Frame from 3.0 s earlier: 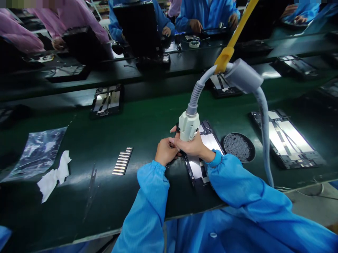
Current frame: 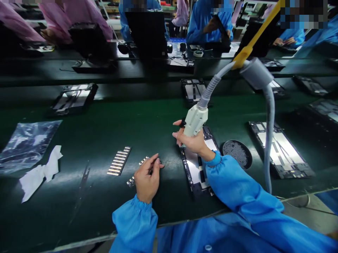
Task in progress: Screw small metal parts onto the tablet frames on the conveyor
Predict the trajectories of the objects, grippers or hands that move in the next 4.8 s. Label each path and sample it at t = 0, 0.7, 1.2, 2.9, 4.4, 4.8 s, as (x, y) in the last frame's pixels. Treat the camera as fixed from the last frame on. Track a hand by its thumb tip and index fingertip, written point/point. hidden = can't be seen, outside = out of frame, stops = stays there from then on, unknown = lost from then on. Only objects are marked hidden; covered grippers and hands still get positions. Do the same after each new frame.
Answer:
white electric screwdriver: (195, 121) (189, 127) (217, 118) (221, 140) (271, 134) (272, 131)
black tablet frame with silver panels: (200, 163) (200, 163) (194, 162) (96, 95) stops
black tablet frame with silver panels: (194, 91) (194, 91) (194, 91) hidden (201, 158) (201, 158)
left hand: (159, 162)/(158, 155) (156, 166)/(163, 162) (210, 194)/(207, 182) unknown
right hand: (173, 133)/(175, 125) (170, 139)/(172, 134) (186, 132)/(187, 121) (218, 158)/(215, 147) (245, 137)/(247, 130) (228, 139)/(230, 126)

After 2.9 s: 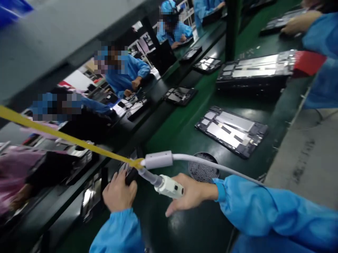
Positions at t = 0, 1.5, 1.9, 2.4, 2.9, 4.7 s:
white electric screwdriver: (170, 188) (200, 144) (177, 169) (136, 194) (139, 194) (196, 152)
right hand: (167, 224)/(171, 199) (186, 164)/(185, 153) (159, 201)/(157, 182) (128, 229)/(126, 214) (130, 228)/(130, 213) (182, 174)/(183, 164)

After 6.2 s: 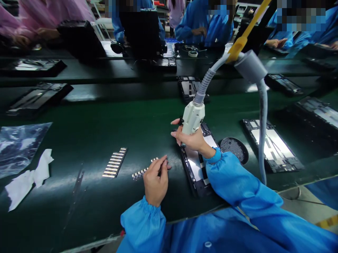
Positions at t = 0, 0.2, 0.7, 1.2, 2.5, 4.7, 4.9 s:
white electric screwdriver: (193, 118) (192, 119) (190, 120) (184, 124) hidden (271, 126) (267, 126)
black tablet frame with silver panels: (199, 160) (199, 160) (197, 159) (198, 157) (176, 148) (127, 93) (127, 93)
black tablet frame with silver panels: (191, 89) (191, 89) (191, 89) (191, 89) (191, 89) (205, 161) (205, 159)
left hand: (165, 163)/(167, 157) (163, 166)/(168, 161) (219, 196)/(218, 184) (216, 189)/(215, 181) (167, 180)/(174, 169) (202, 197)/(208, 177) (208, 191)/(216, 172)
right hand: (171, 133)/(172, 125) (171, 134)/(173, 129) (170, 136)/(171, 129) (169, 142)/(170, 134) unknown

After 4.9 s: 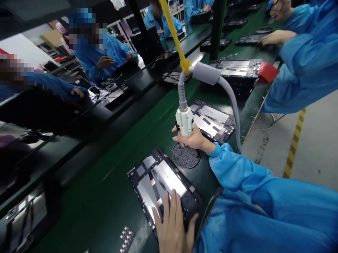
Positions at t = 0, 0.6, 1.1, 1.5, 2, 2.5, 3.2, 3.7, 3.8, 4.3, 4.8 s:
white electric screwdriver: (184, 122) (194, 107) (210, 103) (204, 104) (199, 109) (186, 116) (181, 116) (172, 125) (172, 127) (175, 128) (149, 160)
black tablet frame with silver panels: (163, 191) (144, 186) (144, 186) (144, 186) (144, 186) (144, 186) (172, 195) (168, 193) (168, 194) (171, 192) (171, 192)
round black screw dish: (186, 155) (188, 150) (178, 137) (172, 132) (167, 133) (185, 153) stops
left hand: (189, 213)/(177, 196) (200, 156)/(188, 134) (189, 137)/(170, 122) (185, 134)/(163, 120) (179, 130)/(158, 120) (172, 154)/(170, 160) (140, 170)/(137, 170) (142, 188)/(135, 182) (137, 191)/(129, 186) (139, 215)/(138, 215) (148, 199)/(148, 200)
right hand: (173, 138)/(174, 131) (184, 120)/(186, 117) (189, 116)/(190, 108) (185, 119)/(187, 111) (182, 123)/(183, 116) (178, 130)/(179, 126) (167, 134)/(168, 128) (162, 143)/(162, 137) (161, 144)/(162, 138) (162, 145)/(161, 138) (127, 202)/(123, 182)

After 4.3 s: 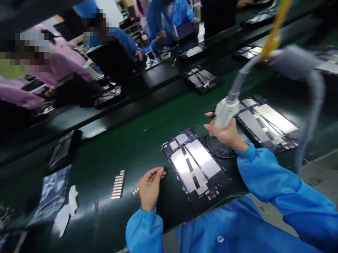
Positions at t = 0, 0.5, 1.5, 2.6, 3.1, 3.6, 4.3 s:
white electric screwdriver: (226, 112) (204, 129) (162, 149) (222, 113) (233, 110) (160, 137) (160, 144)
strip of small metal clips: (136, 191) (136, 191) hidden (144, 176) (148, 177) (135, 185) (135, 185)
left hand: (162, 169)/(159, 169) (172, 162)/(170, 163) (154, 169)/(152, 165) (149, 172)/(144, 172) (157, 169)/(153, 163) (154, 167)/(154, 167) (145, 171)/(148, 167)
right hand: (204, 124)/(206, 117) (170, 154)/(170, 138) (149, 168)/(150, 162) (204, 127)/(208, 124) (201, 126)/(204, 117) (145, 159)/(146, 149) (147, 163)/(149, 157)

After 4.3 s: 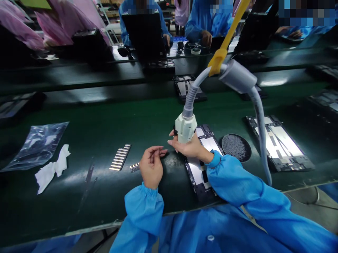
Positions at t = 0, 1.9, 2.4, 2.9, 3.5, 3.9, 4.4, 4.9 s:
white electric screwdriver: (185, 129) (208, 136) (219, 128) (263, 118) (248, 121) (248, 122) (266, 120) (191, 117)
black tablet frame with silver panels: (187, 88) hidden hidden (197, 151) (200, 154) stops
right hand: (168, 142)/(170, 137) (213, 161)/(203, 150) (213, 140)/(219, 136) (242, 124)/(241, 121) (233, 126)/(232, 123) (230, 128)/(230, 123) (225, 129)/(226, 120) (172, 132)/(172, 124)

